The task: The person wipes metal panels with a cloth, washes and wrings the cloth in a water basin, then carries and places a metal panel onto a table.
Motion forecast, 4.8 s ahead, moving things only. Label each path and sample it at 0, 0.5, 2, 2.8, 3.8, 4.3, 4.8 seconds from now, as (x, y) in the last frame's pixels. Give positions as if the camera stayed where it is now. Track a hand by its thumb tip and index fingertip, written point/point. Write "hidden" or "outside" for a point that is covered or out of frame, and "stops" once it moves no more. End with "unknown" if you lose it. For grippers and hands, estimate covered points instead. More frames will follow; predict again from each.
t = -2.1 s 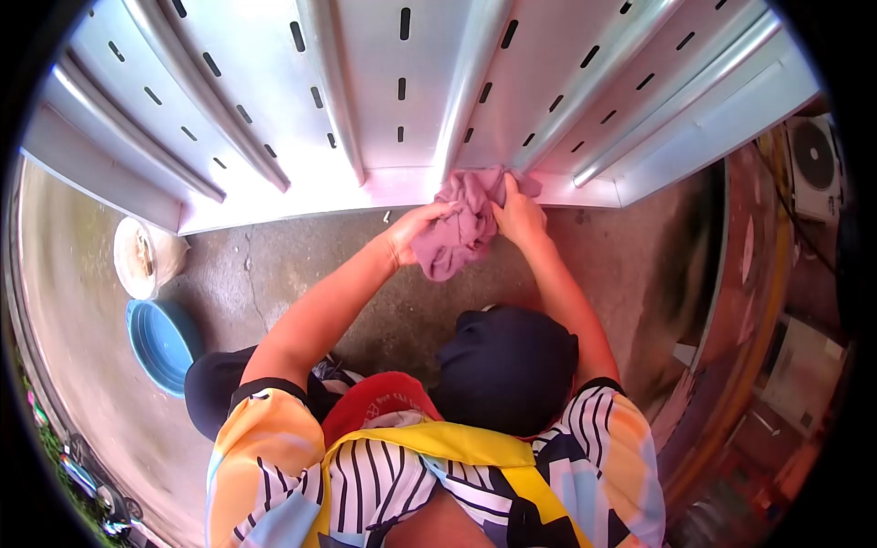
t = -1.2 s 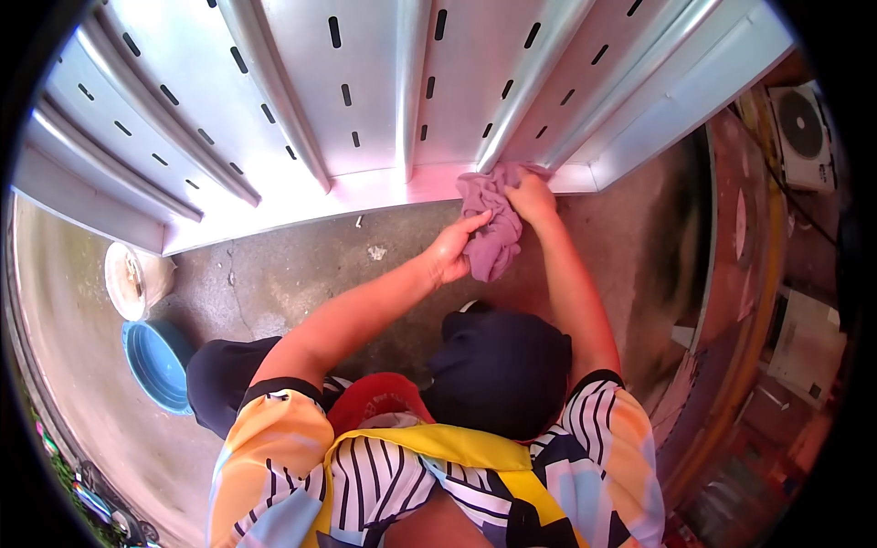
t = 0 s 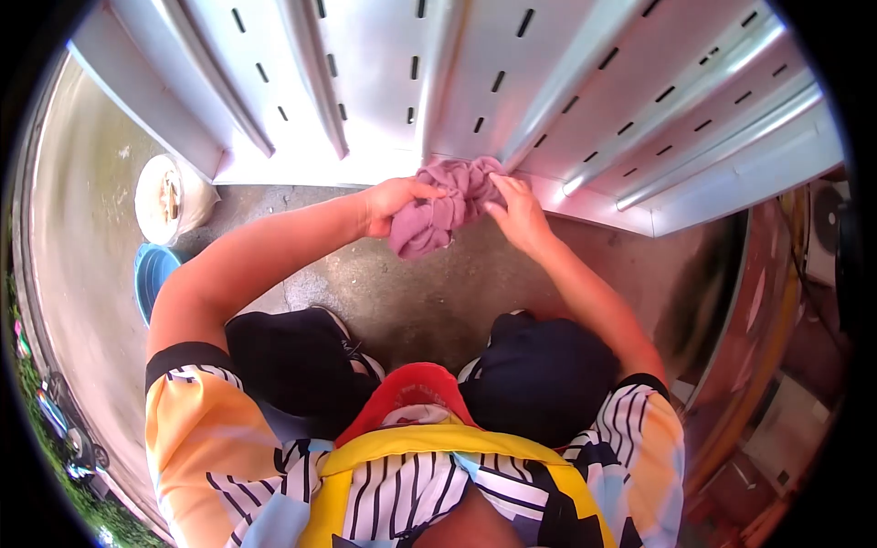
pink cloth: (440, 205) (403, 207) (408, 215) (340, 200) (361, 220) (282, 216) (278, 216)
left hand: (446, 193)/(456, 195) (406, 179)/(422, 189) (404, 197)/(420, 204) (323, 180)/(345, 183) (352, 213)/(376, 226) (258, 200)/(284, 196) (260, 202)/(284, 198)
right hand: (487, 206)/(494, 177) (432, 191)/(438, 155) (446, 192)/(434, 168) (349, 185)/(348, 153) (384, 198)/(376, 177) (281, 182)/(277, 156) (285, 179)/(268, 169)

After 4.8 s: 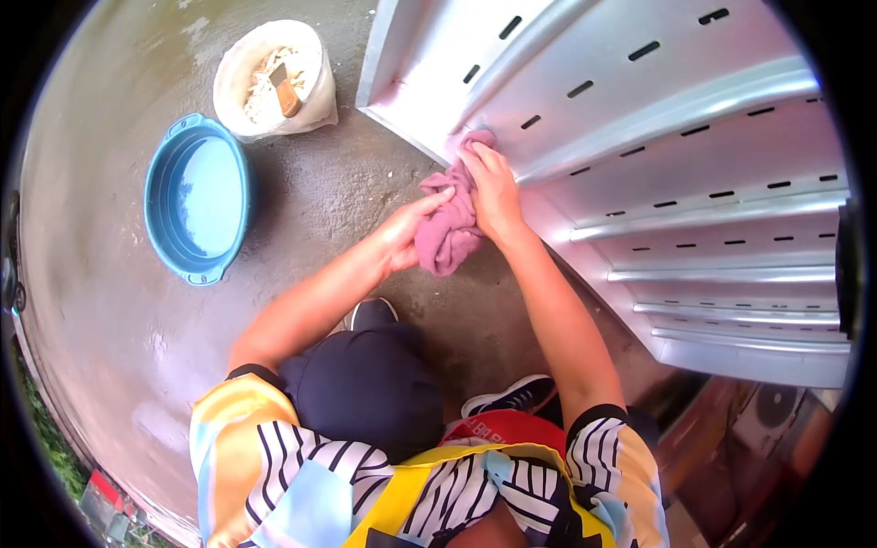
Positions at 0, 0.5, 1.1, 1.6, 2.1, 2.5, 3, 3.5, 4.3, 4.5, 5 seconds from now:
pink cloth: (449, 212) (385, 162) (416, 172) (432, 82) (467, 150) (530, 176) (519, 233) (537, 286) (545, 233) (602, 299) (608, 308)
left hand: (449, 188)/(470, 200) (372, 137)/(401, 144) (411, 152)/(417, 147) (432, 108)/(453, 91) (469, 135)/(498, 125) (516, 181)/(532, 165) (531, 209)/(539, 196) (566, 259)/(576, 248) (522, 199)/(521, 167) (521, 207)/(521, 178) (522, 222)/(524, 201)
right hand: (475, 177)/(465, 153) (399, 117)/(408, 109) (447, 149)/(446, 126) (493, 241)/(497, 214) (505, 264)/(506, 244) (511, 263)/(513, 244) (525, 278)/(525, 263) (604, 287)/(547, 252) (563, 262)/(556, 237) (616, 321)/(609, 302) (620, 325)/(612, 307)

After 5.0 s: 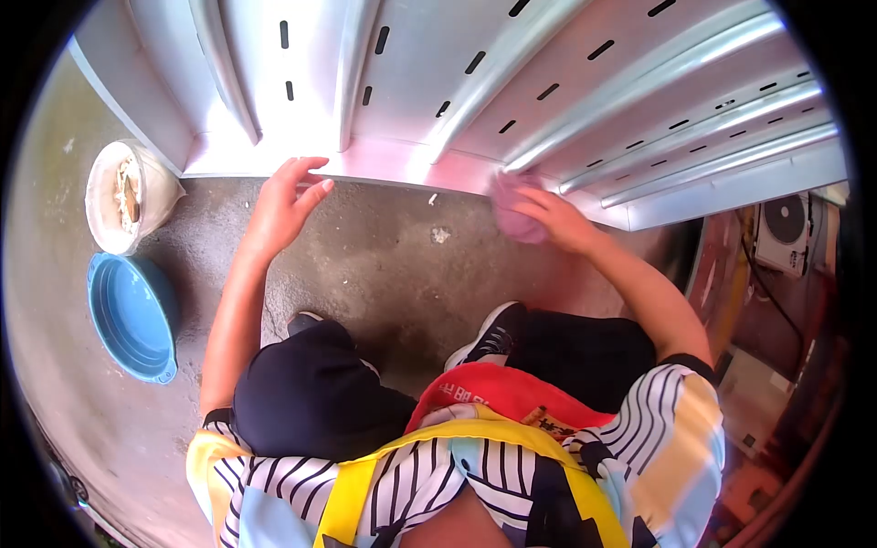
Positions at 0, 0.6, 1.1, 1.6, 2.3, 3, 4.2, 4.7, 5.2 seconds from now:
pink cloth: (518, 207) (547, 236) (551, 206) (549, 203) (516, 199) (473, 241) (557, 328) (527, 272) (567, 327)
left hand: (328, 183)/(325, 162) (400, 202)/(411, 174) (491, 189)/(506, 166) (488, 190)/(502, 170) (421, 295)/(426, 270) (440, 232)/(447, 222) (596, 225)/(601, 126) (569, 279)/(533, 218) (592, 358)/(562, 255)
right hand: (544, 217)/(521, 203) (566, 234)/(554, 211) (567, 218)/(561, 191) (563, 217)/(560, 192) (522, 216)/(512, 191) (472, 241)/(454, 201) (559, 380)/(538, 314) (525, 343)/(522, 265) (565, 394)/(553, 328)

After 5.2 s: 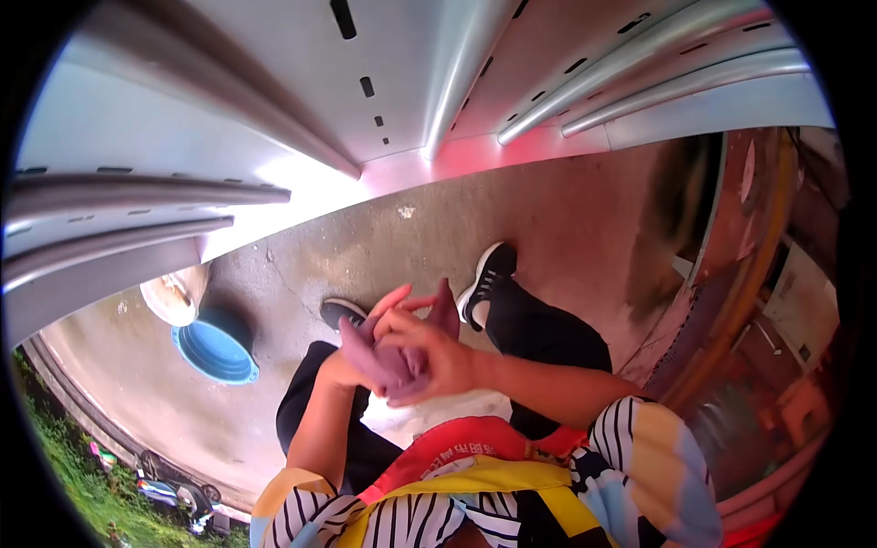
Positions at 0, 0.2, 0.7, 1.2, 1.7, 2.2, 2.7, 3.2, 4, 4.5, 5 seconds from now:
pink cloth: (392, 356) (429, 309) outside hidden hidden hidden hidden hidden hidden hidden hidden
left hand: (398, 383)/(408, 286) (367, 353)/(359, 262) outside/(540, 543) unknown
right hand: (394, 400)/(379, 359) (460, 311)/(425, 288) outside unknown

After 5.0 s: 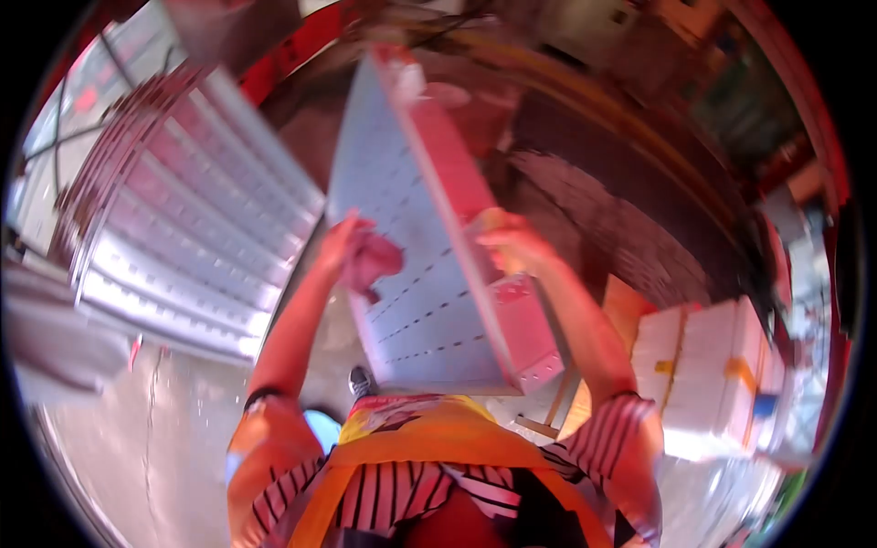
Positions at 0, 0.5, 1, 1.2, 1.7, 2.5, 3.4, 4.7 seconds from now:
pink cloth: (371, 262) (372, 205) (366, 235) (346, 263) (297, 253) (249, 226) (346, 233) (257, 145)
slotted metal panel with wooden handles: (418, 260) (417, 268) (424, 271) (399, 254) (346, 266) (274, 240) (243, 273) (243, 273)
left hand: (353, 213)/(371, 227) (379, 143)/(400, 156) (373, 178)/(392, 178) (344, 205)/(368, 196) (270, 210)/(296, 201) (205, 212)/(224, 198) (326, 231)/(322, 228) (348, 328)/(346, 326)
right hand: (480, 241)/(486, 234) (459, 316)/(464, 296) (553, 342)/(548, 311) (565, 271)/(562, 245) (453, 92)/(429, 71) (280, 85)/(265, 76) (357, 240)/(334, 231) (251, 145)/(258, 121)

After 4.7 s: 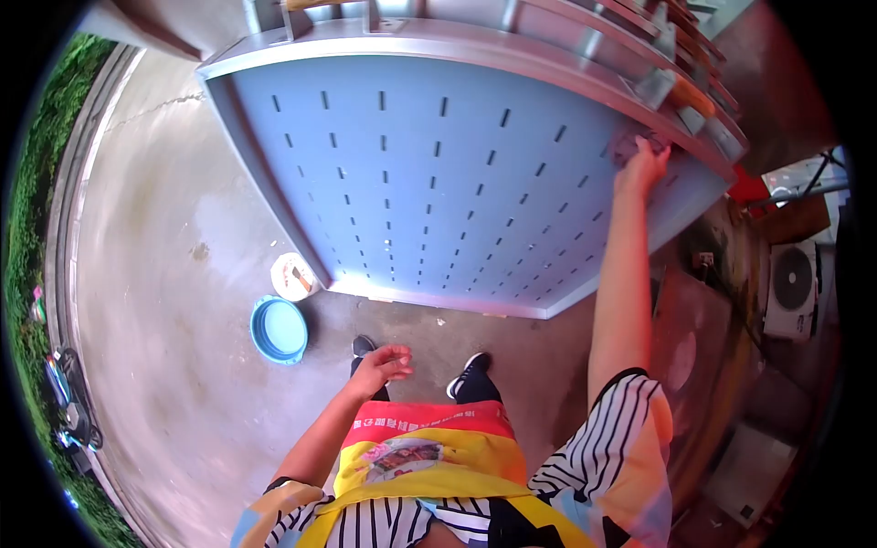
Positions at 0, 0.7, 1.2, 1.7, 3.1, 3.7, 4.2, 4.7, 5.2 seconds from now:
pink cloth: (636, 148) (267, 119) (376, 260) (395, 300) (451, 197) (453, 278) (553, 235) (499, 311) hidden
left hand: (405, 359)/(409, 352) (329, 413)/(335, 400) (346, 290)/(347, 282) (387, 301)/(395, 262) (350, 223)/(345, 214) (402, 224)/(405, 219) (433, 230)/(435, 220) stops
right hand: (637, 138)/(666, 138) (262, 149)/(248, 132) (383, 274)/(376, 269) (396, 291)/(391, 268) (473, 198)/(450, 184) (460, 293)/(453, 288) (555, 212)/(565, 209) (503, 312)/(504, 306) (631, 220)/(651, 215)

